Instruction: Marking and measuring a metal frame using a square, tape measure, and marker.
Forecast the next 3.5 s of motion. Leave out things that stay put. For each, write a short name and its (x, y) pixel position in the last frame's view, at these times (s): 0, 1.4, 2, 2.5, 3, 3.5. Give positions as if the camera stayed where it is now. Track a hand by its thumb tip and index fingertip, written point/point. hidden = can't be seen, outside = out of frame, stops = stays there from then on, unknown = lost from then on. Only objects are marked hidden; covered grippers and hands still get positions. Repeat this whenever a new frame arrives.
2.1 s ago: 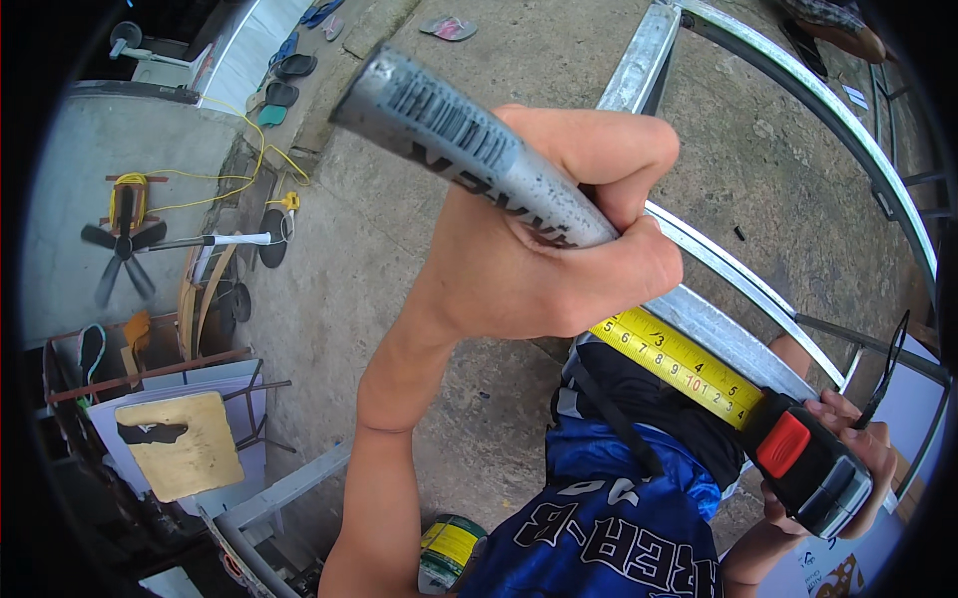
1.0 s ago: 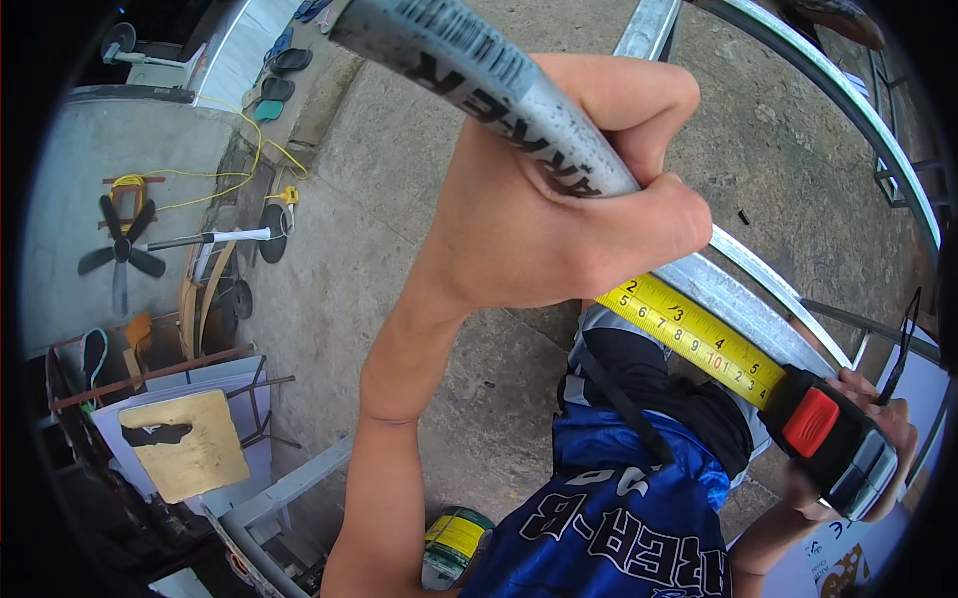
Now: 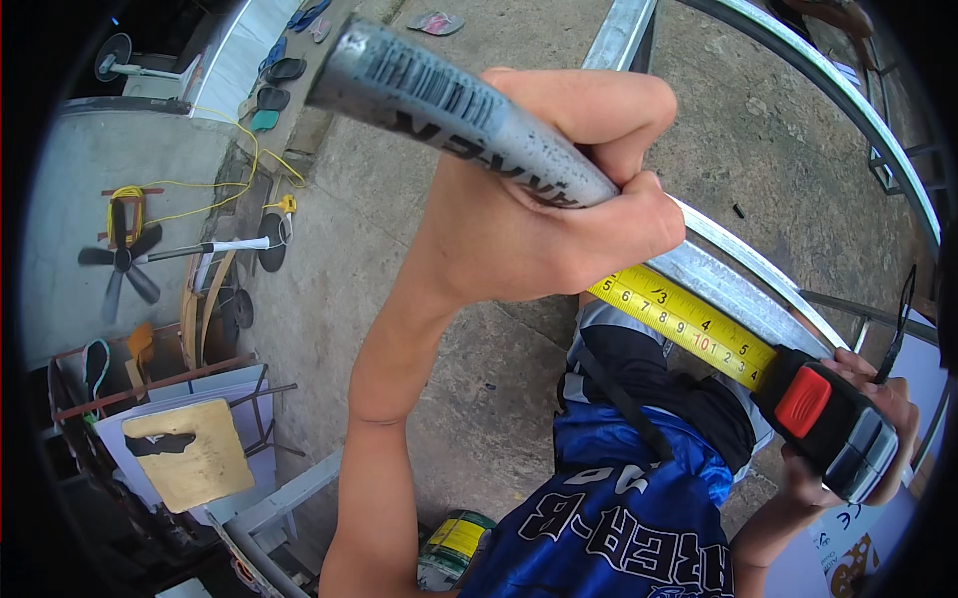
silver marker pen: (479, 130) (494, 83) (525, 111) (747, 239) (761, 200) (762, 202)
black and red tape measure with yellow blade: (823, 422) (853, 436) (840, 418) (839, 417) (845, 420) (844, 410)
left hand: (655, 191)/(571, 181) (627, 111)/(545, 126) (698, 165)/(626, 165) (840, 330)/(808, 312) (800, 274)/(770, 290) (796, 269)/(773, 288)
right hand: (786, 451)/(874, 374) (825, 461)/(893, 420) (803, 437)/(891, 395) (801, 437)/(884, 393) (802, 442)/(894, 386) (805, 432)/(889, 378)

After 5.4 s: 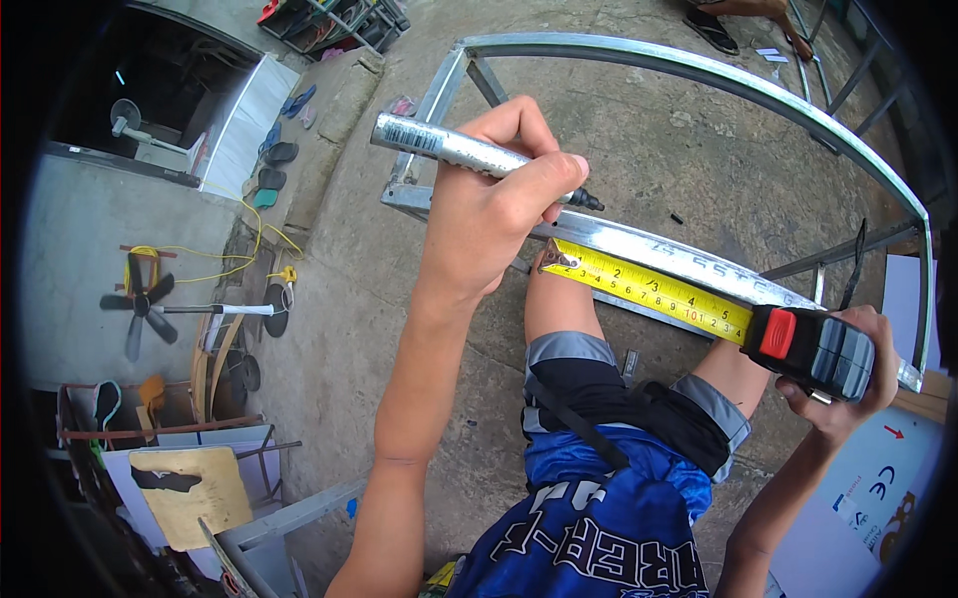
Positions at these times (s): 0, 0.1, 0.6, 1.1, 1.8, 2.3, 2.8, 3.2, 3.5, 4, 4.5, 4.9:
silver marker pen: (482, 157) (485, 156) (587, 157) (613, 166) (642, 177) (605, 167) (630, 209) (650, 196) (680, 229) (780, 254) (772, 260) (766, 270)
black and red tape measure with yellow blade: (808, 348) (808, 349) (804, 349) (806, 344) (806, 345) (804, 347) (864, 384) stops
left hand: (585, 161)/(552, 177) (579, 164)/(552, 180) (691, 207)/(650, 209) unknown
right hand: (781, 383)/(854, 306) (781, 384)/(848, 308) (778, 380)/(834, 308) (776, 380)/(831, 309) (774, 380)/(832, 310) (769, 377)/(829, 314) (825, 423)/(919, 339) (837, 428)/(924, 345) (834, 429)/(925, 346) (831, 427)/(902, 346) (832, 427)/(892, 352) (837, 418)/(906, 340)

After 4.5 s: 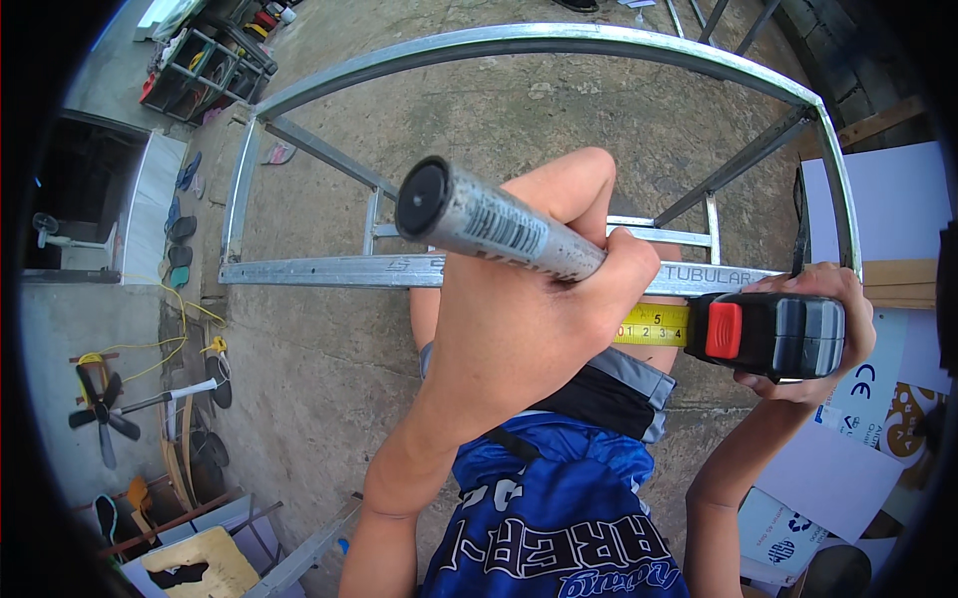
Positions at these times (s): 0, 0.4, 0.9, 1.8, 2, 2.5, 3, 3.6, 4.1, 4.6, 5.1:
silver marker pen: (516, 235) (511, 249) (486, 243) (291, 291) (291, 289) (279, 285) (254, 272) (808, 344) (809, 376) (813, 381) (825, 338)
black and red tape measure with yellow blade: (765, 333) (762, 336) (760, 336) (876, 426) (896, 391) (892, 368) (867, 328) (818, 297) (819, 287) (818, 291) (831, 308)
left hand: (617, 242)/(569, 266) (617, 243)/(571, 270) (614, 242)/(563, 258) (283, 223)/(311, 211) (287, 221)/(317, 213) (262, 228)/(293, 216) (239, 231)/(262, 188) (831, 350)/(821, 355) (815, 342)/(814, 357) (811, 343)/(811, 358) (834, 322)/(818, 327)
right hand: (727, 386)/(796, 277) (724, 379)/(807, 262) (735, 368)/(786, 280) (886, 422)/(892, 398) (879, 421)/(910, 369) (870, 400)/(906, 352) (871, 330)/(879, 329) (826, 291)/(826, 293) (823, 280)/(823, 287) (823, 283)/(823, 288) (829, 317)/(842, 310)

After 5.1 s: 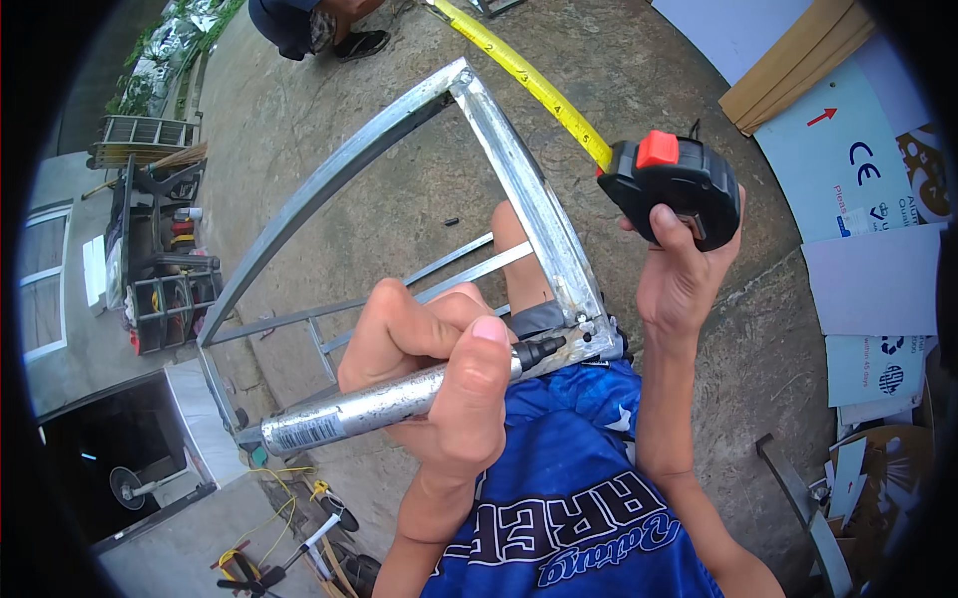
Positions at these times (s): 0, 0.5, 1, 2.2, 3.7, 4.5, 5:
silver marker pen: (401, 401) (360, 438) (394, 438) (400, 431) (402, 454) (259, 492) (287, 468)
black and red tape measure with yellow blade: (671, 188) (837, 346) (829, 350) (814, 284) (807, 278) (734, 359) (717, 381)
left hand: (493, 325)/(444, 363) (291, 430)/(362, 401) (427, 417)/(455, 349) (500, 361)/(455, 390) (474, 353)/(435, 407) (252, 455)/(261, 468) (292, 431)/(295, 443)
right hand: (663, 209)/(700, 171) (833, 370)/(862, 313) (850, 344)/(857, 298) (807, 302)/(837, 225) (804, 304)/(827, 220) (736, 353)/(761, 302) (719, 374)/(751, 310)

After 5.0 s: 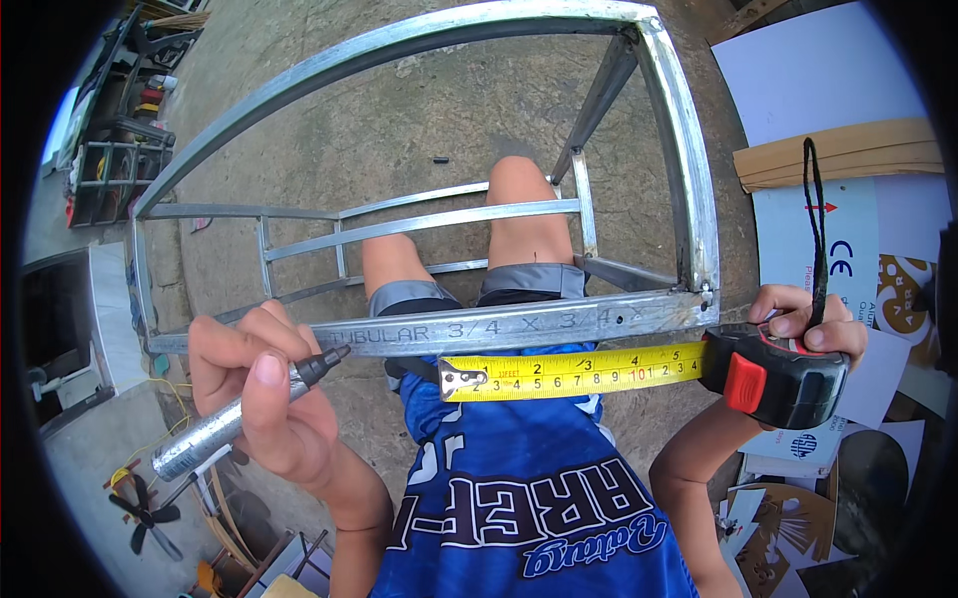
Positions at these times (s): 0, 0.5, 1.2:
silver marker pen: (242, 414) (257, 402) (263, 387)
left hand: (264, 356)/(256, 374) (306, 343)/(275, 360) (357, 321)/(318, 354)
right hand: (779, 373)/(812, 328) (761, 383)/(801, 331) (762, 384)/(808, 327)

